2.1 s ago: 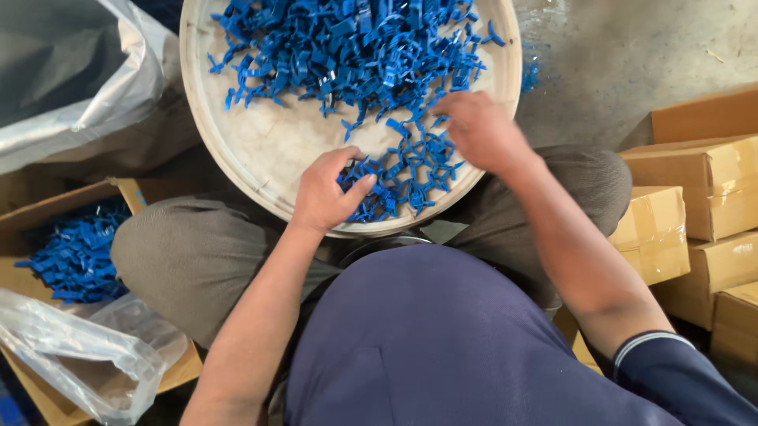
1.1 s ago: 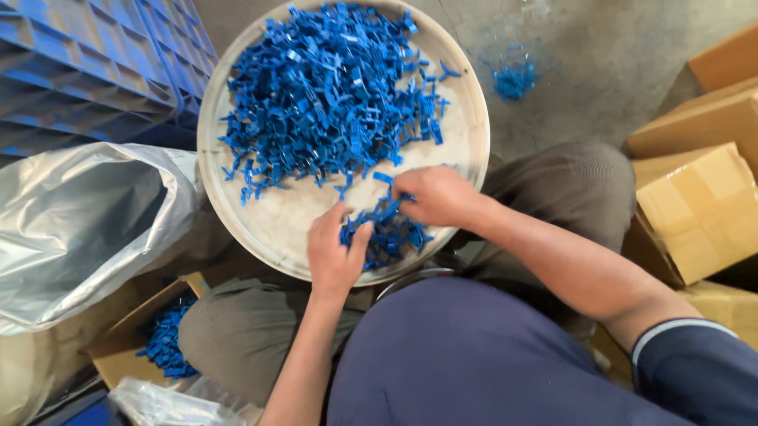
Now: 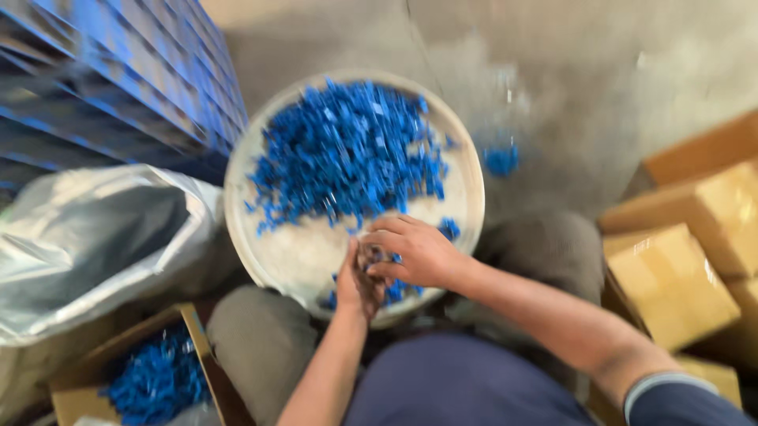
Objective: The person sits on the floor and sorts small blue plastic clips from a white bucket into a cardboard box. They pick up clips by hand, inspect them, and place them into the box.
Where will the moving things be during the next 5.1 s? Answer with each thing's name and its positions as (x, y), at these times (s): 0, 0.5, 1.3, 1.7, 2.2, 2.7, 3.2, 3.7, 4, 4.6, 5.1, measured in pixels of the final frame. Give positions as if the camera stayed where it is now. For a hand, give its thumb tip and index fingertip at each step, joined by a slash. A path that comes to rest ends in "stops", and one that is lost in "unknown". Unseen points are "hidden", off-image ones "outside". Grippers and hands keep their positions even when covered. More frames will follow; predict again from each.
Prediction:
left hand: (349, 238)/(370, 239) (371, 249)/(380, 250) (413, 232)/(418, 233) (416, 225)/(422, 225) (415, 230)/(417, 228) (407, 224)/(409, 231) (420, 231)/(418, 230) (421, 239)/(418, 247) (414, 229)/(416, 235) (424, 235)/(418, 225) (422, 250)/(419, 252)
right hand: (381, 271)/(373, 243) (449, 196)/(456, 171) (446, 230)/(451, 219) (422, 242)/(420, 230) (428, 232)/(428, 223) (456, 213)/(457, 205) (447, 221)/(451, 217) (428, 245)/(431, 238) (435, 213)/(442, 208) (443, 210)/(452, 213) (433, 247)/(437, 247)

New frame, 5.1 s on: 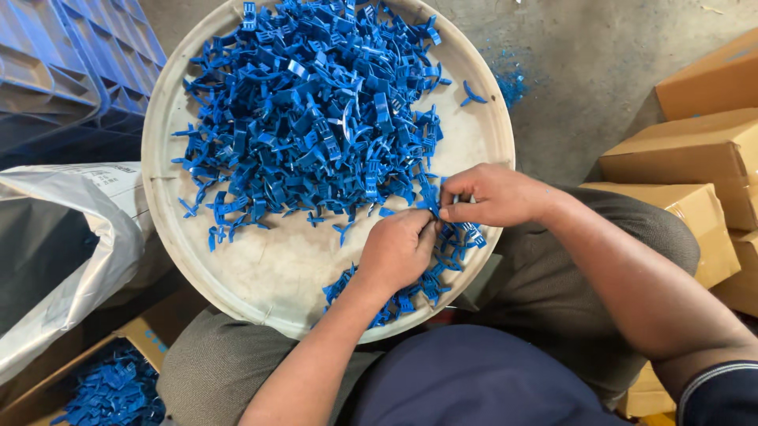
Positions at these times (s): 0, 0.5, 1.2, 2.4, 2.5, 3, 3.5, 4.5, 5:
handful of blue plastic clips: (421, 205) (431, 203) (421, 206) hidden hidden (424, 269) (415, 220) (411, 210) (414, 207)
left hand: (437, 224)/(433, 226) (447, 203)/(450, 211) (438, 211)/(435, 219) (444, 228)/(439, 228) (445, 227)/(441, 227) (441, 239)/(436, 248) (411, 184)/(425, 197) (437, 200)/(434, 203) (441, 203)/(434, 198)
right hand: (450, 217)/(452, 213) (439, 132)/(452, 100) (445, 136)/(458, 119) (433, 178)/(424, 178) (431, 178)/(422, 180) (436, 198)/(436, 201) (452, 216)/(438, 202) (470, 140)/(468, 137) (454, 156)/(463, 143)

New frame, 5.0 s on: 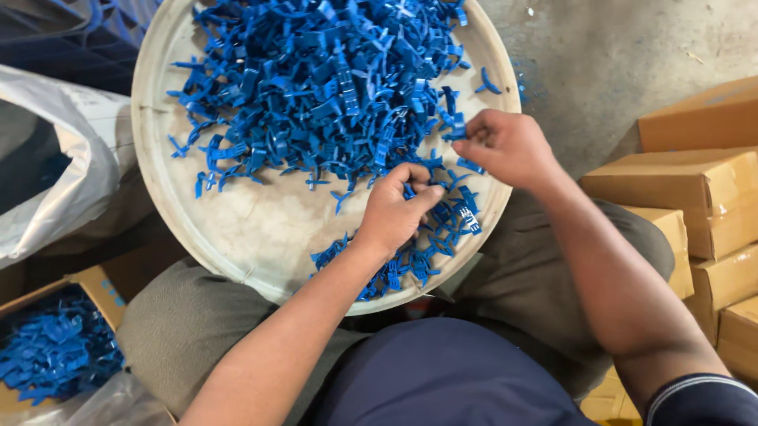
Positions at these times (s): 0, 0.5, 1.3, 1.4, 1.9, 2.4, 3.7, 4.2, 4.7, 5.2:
handful of blue plastic clips: (412, 192) (423, 195) (423, 202) (423, 203) (423, 207) (416, 205) (415, 204) (419, 209) (392, 201) (387, 211)
left hand: (440, 190)/(433, 185) (461, 203)/(420, 172) (462, 221)/(456, 216) (456, 212)/(455, 204) (434, 194)/(438, 185) (434, 175)/(424, 187) (437, 182)/(431, 187) (412, 170)/(428, 184) (388, 167)/(390, 165) (403, 184)/(394, 182)
right hand: (457, 147)/(467, 135) (440, 183)/(439, 180) (460, 193)/(454, 194) (461, 195)/(457, 193) (471, 132)/(477, 98) (484, 125)/(485, 103) (462, 189)/(472, 184) (486, 142)/(481, 127) (431, 190)/(427, 168) (447, 177)/(448, 160)

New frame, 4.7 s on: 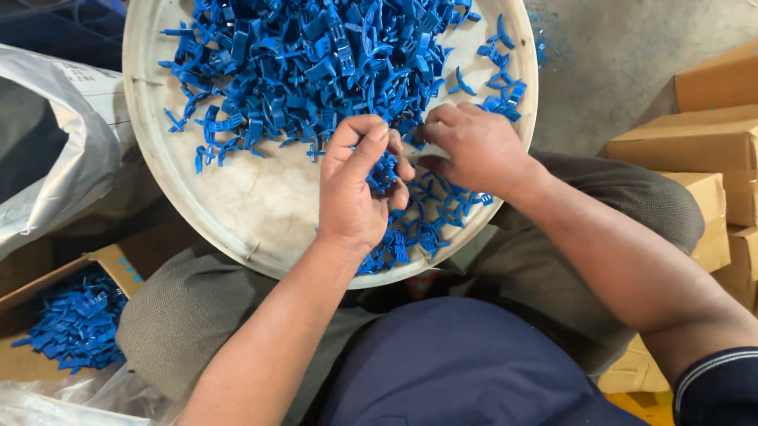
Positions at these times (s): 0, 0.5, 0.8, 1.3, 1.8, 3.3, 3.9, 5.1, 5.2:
handful of blue plastic clips: (381, 173) (381, 185) (386, 190) (389, 188) (356, 188) (36, 167) hidden hidden hidden
left hand: (376, 136)/(379, 134) (396, 156)/(387, 154) (398, 160)/(394, 158) (374, 140)/(402, 160) (363, 162)/(358, 144) outside (217, 148)/(194, 131) (375, 186)/(377, 152) (381, 205)/(365, 171)
right hand: (428, 163)/(423, 139) (446, 150)/(447, 132) (446, 159)/(448, 146) (439, 162)/(430, 144) (442, 141)/(430, 134) (426, 164)/(419, 142) (410, 150)/(418, 143) (433, 182)/(417, 153) (420, 190)/(408, 153)

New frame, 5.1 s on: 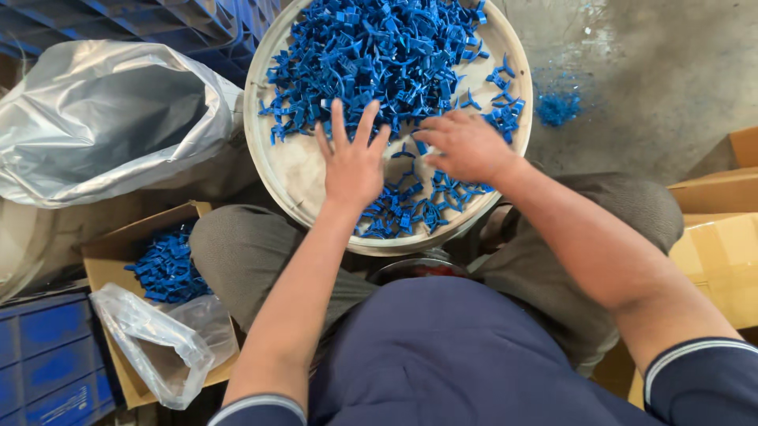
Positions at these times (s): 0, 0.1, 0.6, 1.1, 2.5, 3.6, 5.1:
handful of blue plastic clips: hidden hidden hidden hidden (353, 179) (361, 187) (365, 193)
left hand: (381, 161)/(385, 132) (384, 177)/(373, 146) (395, 198)/(389, 168) (378, 162)/(369, 154) (349, 150)/(352, 145) (361, 156)/(368, 156) (368, 160)/(375, 160)
right hand: (428, 162)/(418, 137) (416, 167)/(410, 136) (443, 156)/(441, 146) (437, 139)/(455, 125) (451, 162)/(447, 138) (430, 148)/(442, 140) (422, 155)/(428, 154)

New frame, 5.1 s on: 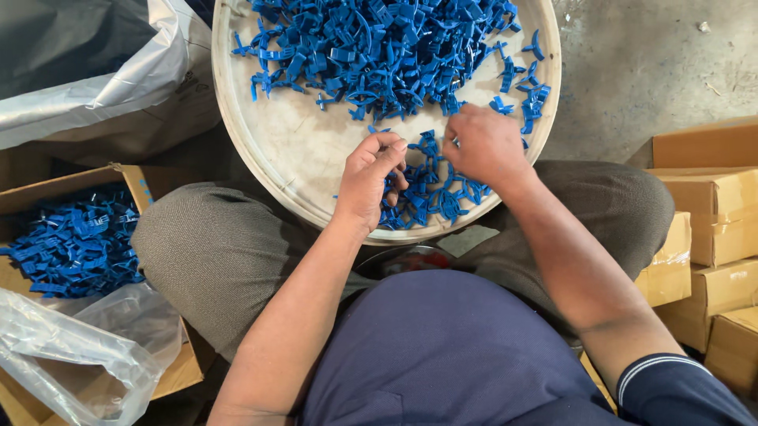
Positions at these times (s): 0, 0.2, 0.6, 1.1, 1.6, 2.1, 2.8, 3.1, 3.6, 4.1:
handful of blue plastic clips: (391, 182) (389, 183) (395, 179) (397, 179) (391, 168) (398, 180) (374, 170) (372, 169) (382, 165) (339, 190)
left hand: (401, 145)/(403, 143) (397, 142)/(401, 143) (404, 144)/(406, 142) (405, 140)/(409, 142) (381, 135)/(400, 138) (411, 159)/(413, 153) (368, 139)/(377, 135) (360, 128)/(375, 128) (377, 122)/(384, 117) (331, 153)/(334, 146)
right hand: (449, 139)/(456, 138) (463, 128)/(463, 129) (450, 137)/(458, 138) (453, 136)/(459, 136) (472, 103)/(480, 88) (482, 106)/(491, 98) (502, 51)/(509, 36) (504, 65)/(511, 58) (449, 93)/(451, 83) (539, 111)/(540, 103)

